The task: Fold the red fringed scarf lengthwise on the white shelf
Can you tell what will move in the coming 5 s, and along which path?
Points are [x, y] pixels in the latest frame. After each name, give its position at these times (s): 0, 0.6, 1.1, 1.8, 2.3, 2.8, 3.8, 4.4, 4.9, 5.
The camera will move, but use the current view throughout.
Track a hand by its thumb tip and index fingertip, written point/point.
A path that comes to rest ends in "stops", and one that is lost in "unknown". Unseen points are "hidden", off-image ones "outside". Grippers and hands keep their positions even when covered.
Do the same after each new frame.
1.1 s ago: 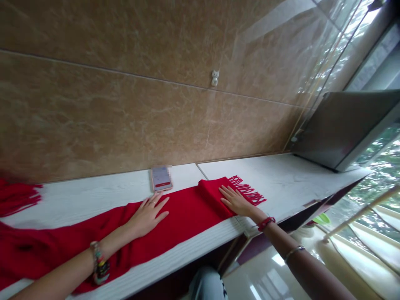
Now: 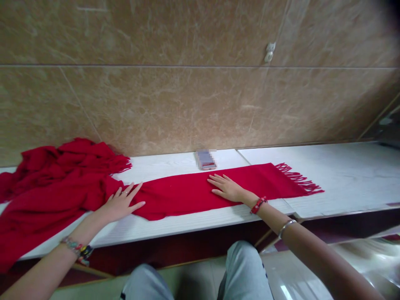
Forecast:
red fringed scarf: [175, 195] [183, 194] [176, 181] [177, 181] [175, 181] [173, 181] [175, 197] [184, 192] stops
left hand: [143, 202]/[140, 184] [176, 211]/[177, 202] [189, 204]/[192, 202] [188, 205]/[189, 206] [189, 209]/[190, 207] [187, 204]/[191, 204] [190, 174]/[190, 176] [192, 179]/[193, 174] unknown
right hand: [211, 192]/[206, 180] [210, 203]/[202, 195] [212, 210]/[202, 197] [213, 207]/[206, 199] [211, 206]/[208, 205] [213, 200]/[215, 203] [218, 206]/[213, 209] [216, 203]/[212, 204] stops

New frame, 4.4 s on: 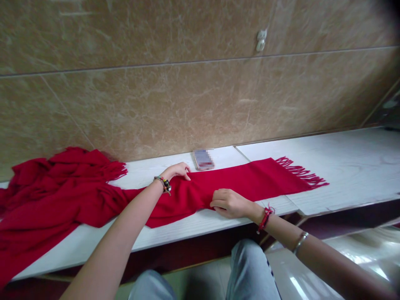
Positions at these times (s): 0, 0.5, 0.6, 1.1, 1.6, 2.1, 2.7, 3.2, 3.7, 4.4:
red fringed scarf: [181, 196] [183, 197] [183, 196] [185, 197] [181, 197] [185, 196] [185, 193] [183, 183] [182, 182] [179, 182]
right hand: [214, 206]/[211, 208] [215, 206]/[212, 208] [215, 208]/[212, 209] [216, 212]/[206, 207] [217, 212]/[205, 200] unknown

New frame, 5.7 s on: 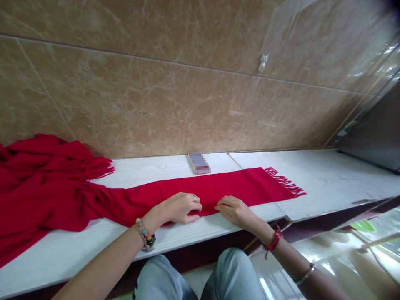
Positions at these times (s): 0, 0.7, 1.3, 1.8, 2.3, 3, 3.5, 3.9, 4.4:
red fringed scarf: [175, 187] [178, 188] [180, 199] [178, 200] [181, 197] [179, 198] [178, 198] [176, 198] [176, 205]
left hand: [199, 216]/[197, 215] [203, 214]/[209, 201] [200, 211]/[195, 188] [199, 211]/[191, 185] [199, 210]/[190, 185] [198, 210]/[190, 186] [197, 211]/[190, 186] [198, 212]/[190, 186] [191, 197]/[191, 184]
right hand: [219, 209]/[215, 211] [219, 208]/[212, 207] [210, 196]/[206, 184] [230, 185]/[224, 179] [223, 194]/[216, 183] [234, 190]/[227, 183] [227, 182]/[221, 176] [241, 178]/[235, 172] [214, 215]/[208, 210]

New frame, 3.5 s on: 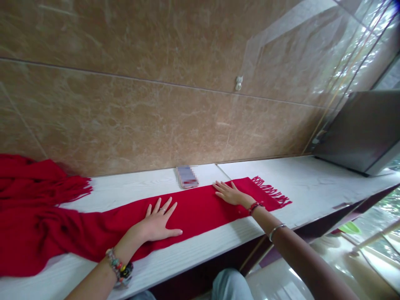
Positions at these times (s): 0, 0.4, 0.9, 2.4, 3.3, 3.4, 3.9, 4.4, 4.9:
red fringed scarf: [162, 217] [160, 217] [158, 226] [185, 209] [185, 203] [182, 201] [191, 205] [165, 214] [142, 220]
left hand: [181, 231]/[175, 202] [182, 232]/[175, 202] [175, 215]/[176, 199] [222, 158]/[222, 159] [244, 175]/[247, 177] [245, 176]/[246, 175] [247, 211]/[245, 197] [152, 215]/[151, 199] [118, 231]/[121, 212]
right hand: [214, 195]/[208, 188] [228, 189]/[222, 183] [200, 234]/[193, 228] [259, 180]/[255, 185] [282, 197]/[280, 202] [282, 197]/[279, 202] [265, 192]/[258, 189] [239, 195]/[232, 191] [172, 217]/[164, 201]

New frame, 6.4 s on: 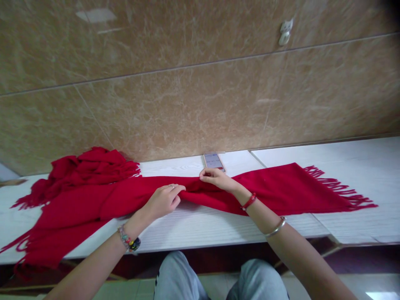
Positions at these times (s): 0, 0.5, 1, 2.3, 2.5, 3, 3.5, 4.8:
red fringed scarf: [189, 190] [175, 206] [168, 197] [164, 205] [166, 207] [168, 201] [172, 207] [189, 206]
left hand: [177, 194]/[185, 191] [153, 208]/[153, 190] [108, 175]/[115, 163] [111, 191]/[117, 185] [139, 219]/[149, 201] [154, 221]/[160, 214] [145, 214]/[149, 221] unknown
right hand: [199, 178]/[200, 181] [194, 221]/[184, 206] [192, 203]/[185, 205] [195, 205]/[181, 205] [195, 203]/[183, 201] [192, 203]/[187, 200] [200, 206]/[192, 205] [267, 214]/[258, 215]

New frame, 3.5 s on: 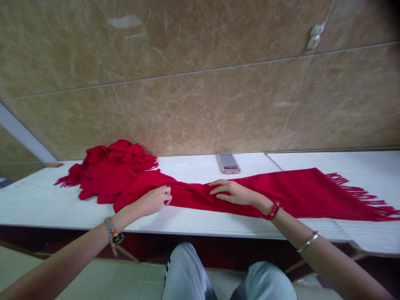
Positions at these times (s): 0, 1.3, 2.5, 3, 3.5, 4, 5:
red fringed scarf: [191, 196] [206, 197] [209, 186] [207, 187] [204, 186] [206, 187] [210, 194]
right hand: [218, 197]/[209, 196] [285, 211]/[274, 212] unknown

